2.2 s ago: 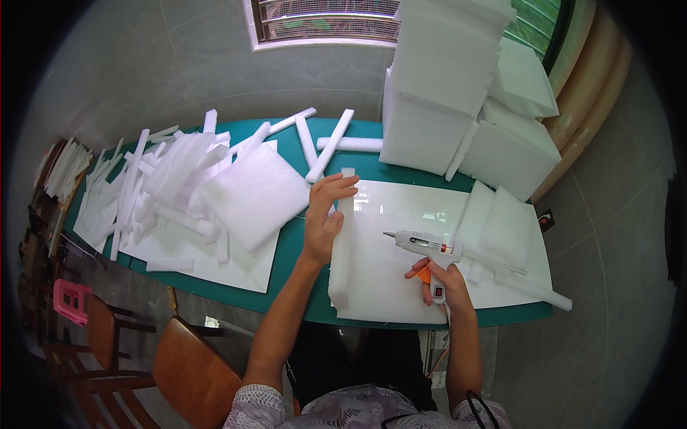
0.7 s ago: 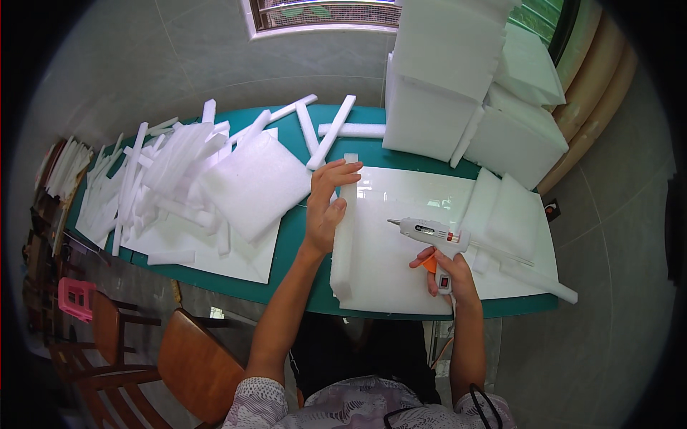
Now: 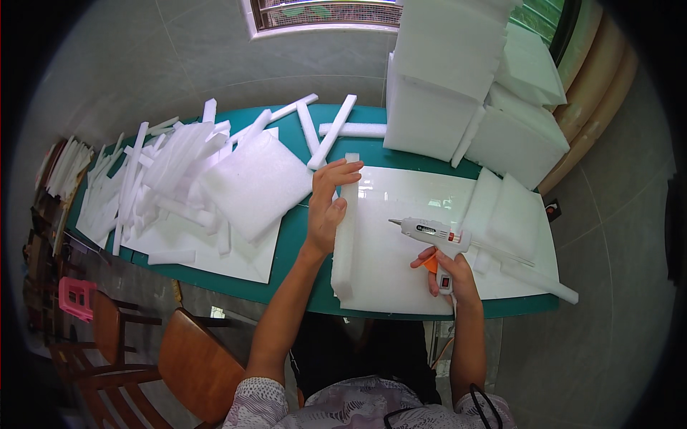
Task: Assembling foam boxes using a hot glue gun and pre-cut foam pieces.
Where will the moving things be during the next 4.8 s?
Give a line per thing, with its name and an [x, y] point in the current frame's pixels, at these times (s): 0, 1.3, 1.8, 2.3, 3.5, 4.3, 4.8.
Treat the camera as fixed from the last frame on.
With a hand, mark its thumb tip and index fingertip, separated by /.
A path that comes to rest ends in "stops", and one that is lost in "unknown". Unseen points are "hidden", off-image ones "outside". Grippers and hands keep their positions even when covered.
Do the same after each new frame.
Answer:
white hot glue gun: [436, 235] [436, 233] [436, 234] [436, 235] [436, 234] [439, 234] [457, 236]
right hand: [439, 249]/[423, 252] [439, 250]/[424, 251] [440, 250]/[423, 251] [440, 250]/[423, 249] [442, 248]/[425, 255] [440, 247]/[425, 255] [465, 251]/[445, 256]

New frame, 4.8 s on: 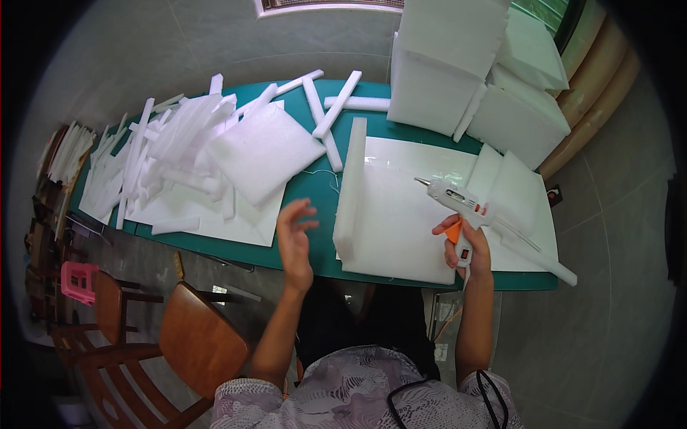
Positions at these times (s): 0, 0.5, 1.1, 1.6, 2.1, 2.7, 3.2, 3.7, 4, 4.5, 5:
white hot glue gun: [459, 204] [518, 242] [530, 275] [536, 282] [543, 288] [538, 290] [559, 291] [537, 289] [547, 254] [510, 229] [510, 239]
square white foam panel: [486, 180] [486, 180] [486, 180] [486, 180] [475, 179] [483, 186] [466, 323] [459, 310] [476, 249] [436, 236] [435, 236]
left hand: [302, 234]/[301, 201] [354, 270]/[327, 247] [338, 264]/[314, 243] [474, 175]/[473, 158] [471, 174]/[460, 151] [466, 188]/[466, 153] [427, 335]/[443, 323] [416, 347]/[420, 340] [315, 255]/[298, 235] [350, 264]/[338, 232] [359, 262]/[345, 232]
right hand: [467, 218]/[447, 223] [520, 259]/[501, 255] [530, 290]/[515, 284] [535, 297]/[522, 291] [542, 303]/[530, 297] [538, 306]/[525, 300] [531, 311]/[541, 292] [501, 319]/[519, 295] [521, 282]/[530, 260] [487, 257]/[495, 248] [488, 265]/[495, 262]

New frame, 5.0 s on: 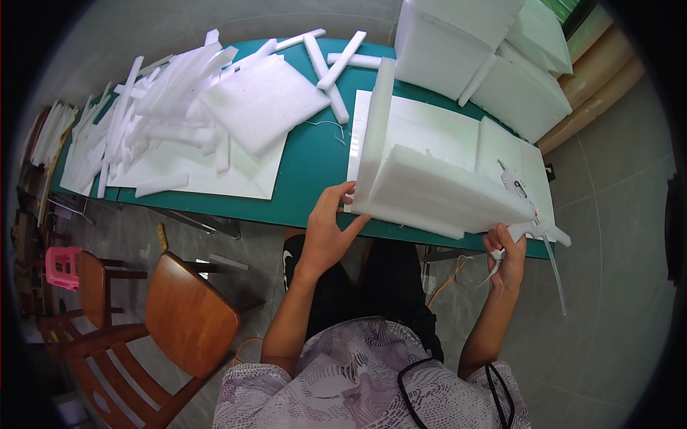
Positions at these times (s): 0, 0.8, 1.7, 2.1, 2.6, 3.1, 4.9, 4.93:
white hot glue gun: [521, 199] [519, 208] [558, 258] [559, 263] [560, 264] [562, 268] [449, 135] [449, 135]
L-shaped white foam box assembly: [391, 139] [391, 139] [391, 139] [391, 139] [397, 163] [383, 153] [360, 153] [360, 153]
square white foam panel: [442, 195] [433, 201] [509, 196] [517, 199] [518, 201] [522, 216] [346, 282] [346, 282]
left hand: [366, 217]/[353, 184] [361, 215]/[346, 186] [375, 236]/[368, 223] [419, 245]/[438, 228] [443, 232]/[459, 214] [358, 258]/[373, 248] [303, 303]/[292, 280] [303, 302]/[292, 280]
right hand: [499, 224]/[505, 222] [491, 227]/[495, 226] [540, 248]/[543, 242] [544, 252]/[546, 247] [546, 253]/[548, 249] [551, 260]/[551, 256] [444, 146]/[446, 159] [444, 146]/[447, 160]

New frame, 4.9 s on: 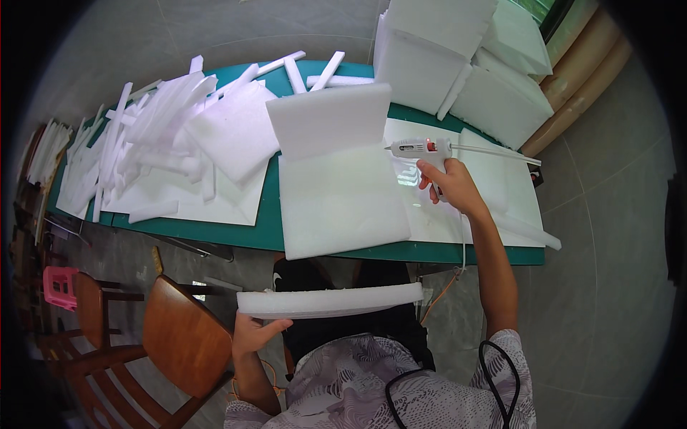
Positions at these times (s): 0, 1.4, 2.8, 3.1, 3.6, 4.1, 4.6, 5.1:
white hot glue gun: [425, 151] [436, 183] [452, 222] [457, 225] [448, 234] [492, 164] [493, 170] [498, 175]
square white foam panel: [331, 301] [338, 300] [338, 302] [331, 301] [328, 301] [328, 300] [348, 301] [436, 238]
left hand: [290, 322]/[279, 301] [295, 319]/[286, 297] [298, 318]/[288, 295] [295, 317]/[284, 294] [293, 320]/[281, 294] [293, 320]/[280, 292] [306, 317]/[298, 292] [330, 270]/[312, 227]
right hand: [420, 163]/[425, 176] [434, 199]/[433, 209] [450, 240]/[445, 240] [451, 248]/[447, 244] [448, 253]/[450, 239] [493, 184]/[498, 171] [500, 202]/[506, 173] [485, 269]/[483, 210]

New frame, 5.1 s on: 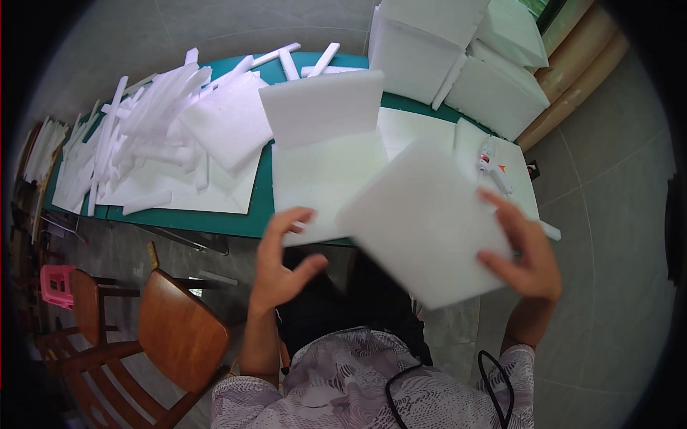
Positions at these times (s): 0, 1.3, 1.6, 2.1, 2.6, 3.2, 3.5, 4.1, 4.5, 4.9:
square white foam panel: [432, 223] [418, 154] [416, 154] [409, 156] [409, 154] [409, 155] [408, 157] [409, 157] [413, 157] [418, 151]
left hand: [323, 258]/[305, 213] [302, 225]/[292, 204] [302, 227]/[291, 204] [323, 109]/[332, 76] [369, 85]/[407, 69] [367, 83]/[403, 78] [365, 83]/[403, 77] [367, 83]/[403, 78] [365, 82]/[400, 77] [369, 83]/[409, 76]
right hand: [483, 256]/[480, 194] [442, 155]/[439, 106] [437, 153]/[433, 106] [432, 151]/[424, 104] [430, 154]/[423, 108] [425, 153]/[416, 108] [426, 152]/[417, 107] [426, 153]/[418, 108] [424, 142]/[434, 111] [500, 169]/[503, 151]

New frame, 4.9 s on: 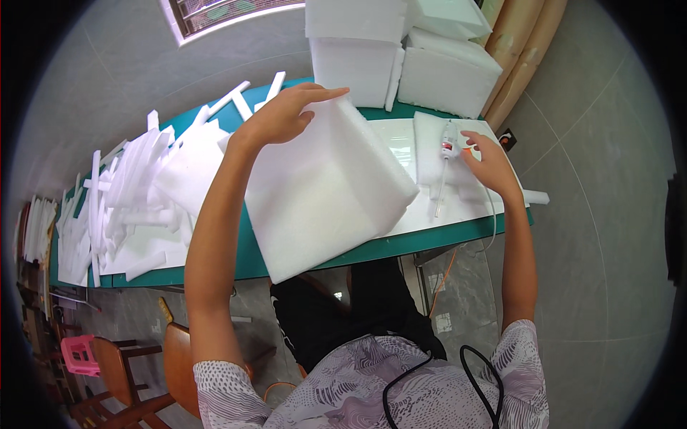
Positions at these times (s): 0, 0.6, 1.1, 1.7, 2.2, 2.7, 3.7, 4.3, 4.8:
white hot glue gun: [451, 144] [450, 145] [454, 143] [448, 114] [384, 75] [363, 68] [327, 77] [326, 78] [344, 60]
left hand: [309, 110]/[345, 91] [305, 110]/[334, 83] [308, 111]/[336, 90] [306, 110]/[335, 91] [307, 105]/[332, 81] [308, 101]/[314, 76] [309, 102]/[311, 79] [309, 103]/[311, 79] [310, 103]/[309, 85]
right hand: [464, 153]/[463, 133] [470, 169]/[461, 145] [467, 164]/[466, 147] [452, 135]/[447, 133] [409, 96]/[405, 97] [395, 88]/[391, 89] [369, 92]/[382, 95] [366, 94]/[381, 95] [365, 83]/[374, 82]

